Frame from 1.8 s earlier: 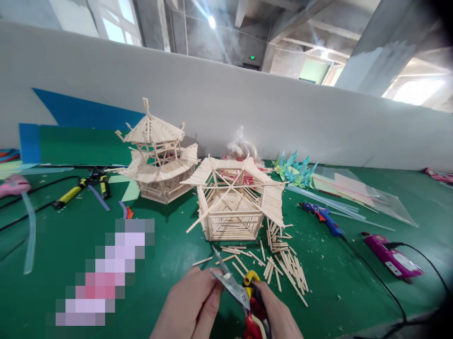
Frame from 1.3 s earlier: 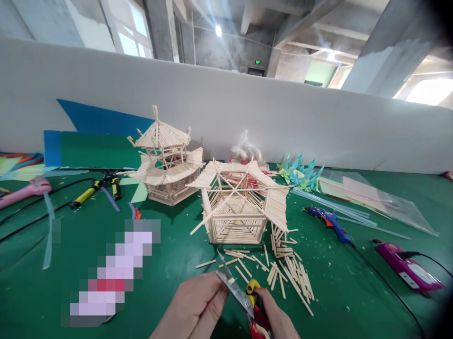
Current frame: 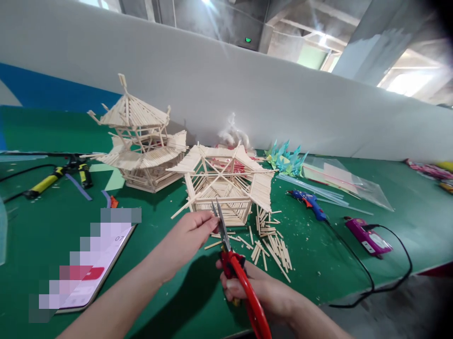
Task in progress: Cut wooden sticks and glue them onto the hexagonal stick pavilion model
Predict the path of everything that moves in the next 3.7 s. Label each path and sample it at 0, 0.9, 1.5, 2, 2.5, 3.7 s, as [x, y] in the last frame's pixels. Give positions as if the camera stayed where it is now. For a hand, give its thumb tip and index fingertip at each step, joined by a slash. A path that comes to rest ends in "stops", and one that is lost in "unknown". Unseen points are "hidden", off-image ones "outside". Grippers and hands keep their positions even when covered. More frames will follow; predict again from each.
red and yellow handled scissors: [231, 261] [239, 251] [238, 248] [237, 248] [237, 249] [249, 243]
short wooden stick: [216, 220] [230, 254] [241, 277] [248, 291] [248, 297] [190, 255]
left hand: [222, 217]/[221, 235] [215, 207]/[212, 224] [237, 281]/[249, 275] [234, 283]/[243, 292] [232, 277]/[239, 299] [206, 253]/[208, 264]
right hand: [227, 287]/[221, 269] [249, 247]/[215, 256] [241, 248]/[221, 250] [238, 249]/[218, 252] [237, 249]/[215, 251] [248, 241]/[228, 242]

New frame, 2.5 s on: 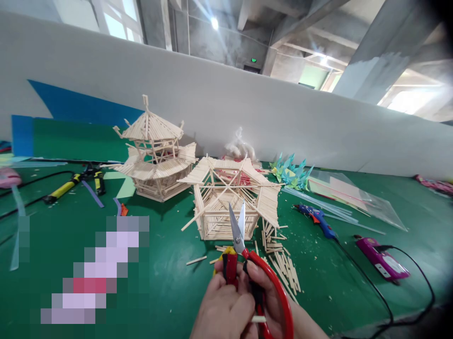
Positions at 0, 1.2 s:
red and yellow handled scissors: [247, 266] [259, 259]
short wooden stick: [258, 319] [203, 269]
left hand: [242, 295]/[247, 321] [218, 268]/[218, 280]
right hand: [247, 265]/[226, 266] [258, 257]/[237, 257]

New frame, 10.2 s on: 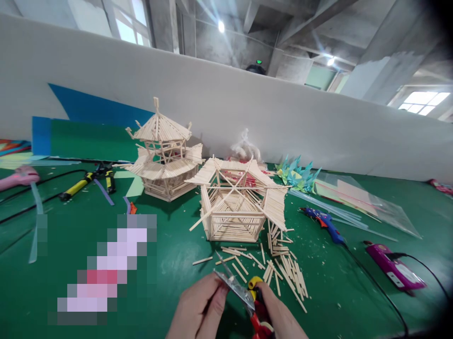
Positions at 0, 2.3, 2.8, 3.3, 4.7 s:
red and yellow handled scissors: [253, 305] hidden [340, 276] hidden [313, 292]
short wooden stick: [219, 280] [202, 269] [206, 270] [232, 271] [219, 274]
left hand: [232, 290]/[246, 288] [208, 260]/[213, 266] [211, 258]/[215, 258] [235, 270]/[237, 275] [217, 273]/[220, 277]

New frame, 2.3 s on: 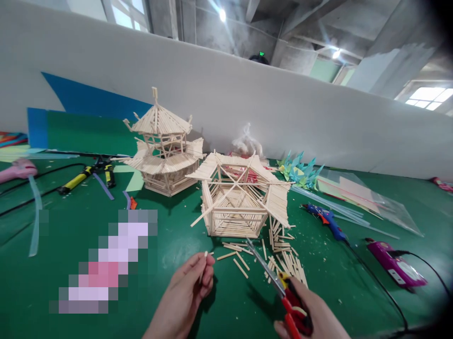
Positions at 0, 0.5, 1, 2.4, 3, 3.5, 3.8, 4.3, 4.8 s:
red and yellow handled scissors: hidden [342, 272] hidden [316, 289] [330, 261] stops
short wooden stick: [203, 266] [207, 266] [234, 268] [221, 270] hidden hidden hidden hidden hidden
left hand: [209, 256]/[214, 263] [213, 255]/[216, 255] [238, 267]/[239, 272] [218, 270]/[221, 274] [210, 250]/[211, 253] [220, 254]/[221, 260] [226, 251]/[229, 258] [225, 245]/[232, 236] [224, 249]/[232, 236]

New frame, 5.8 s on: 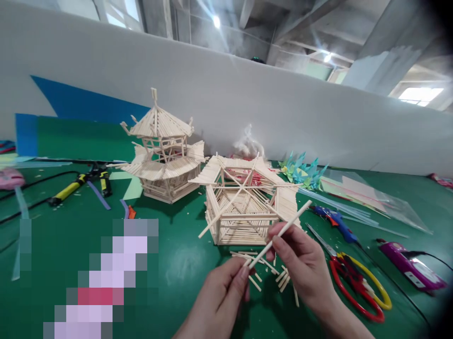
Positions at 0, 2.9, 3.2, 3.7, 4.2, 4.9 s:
short wooden stick: [244, 266] [258, 303] [249, 310] [254, 304] [253, 295] [253, 308]
long wooden stick: [279, 235] [292, 260] [282, 265] [270, 271] [267, 259] [278, 249]
left hand: [252, 267]/[258, 289] [269, 295]/[275, 334] [255, 284]/[270, 307] [259, 286]/[274, 309] [261, 287]/[268, 311] [262, 293]/[268, 317]
right hand: [276, 239]/[273, 235] [271, 285]/[262, 293] [277, 260]/[269, 277] [269, 257]/[263, 276] [264, 263]/[255, 273] [255, 280]/[256, 294]

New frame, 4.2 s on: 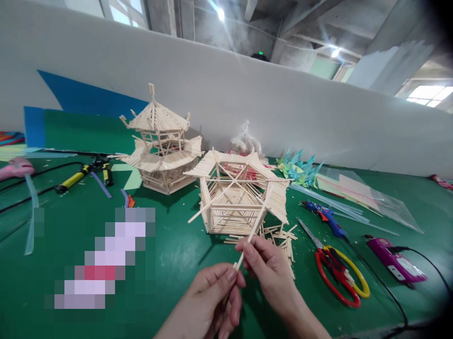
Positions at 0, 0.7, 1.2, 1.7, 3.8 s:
short wooden stick: [233, 274] [231, 284] [230, 292] [229, 292] hidden
long wooden stick: [248, 244] [259, 236] [242, 242] [243, 240] [254, 248]
left hand: [240, 267]/[245, 288] [240, 272]/[244, 293] [238, 269]/[245, 285] [239, 270]/[246, 288] [225, 267]/[226, 278]
right hand: [244, 246]/[236, 256] [235, 261]/[236, 273] [231, 260]/[232, 269] [231, 259]/[233, 268] unknown

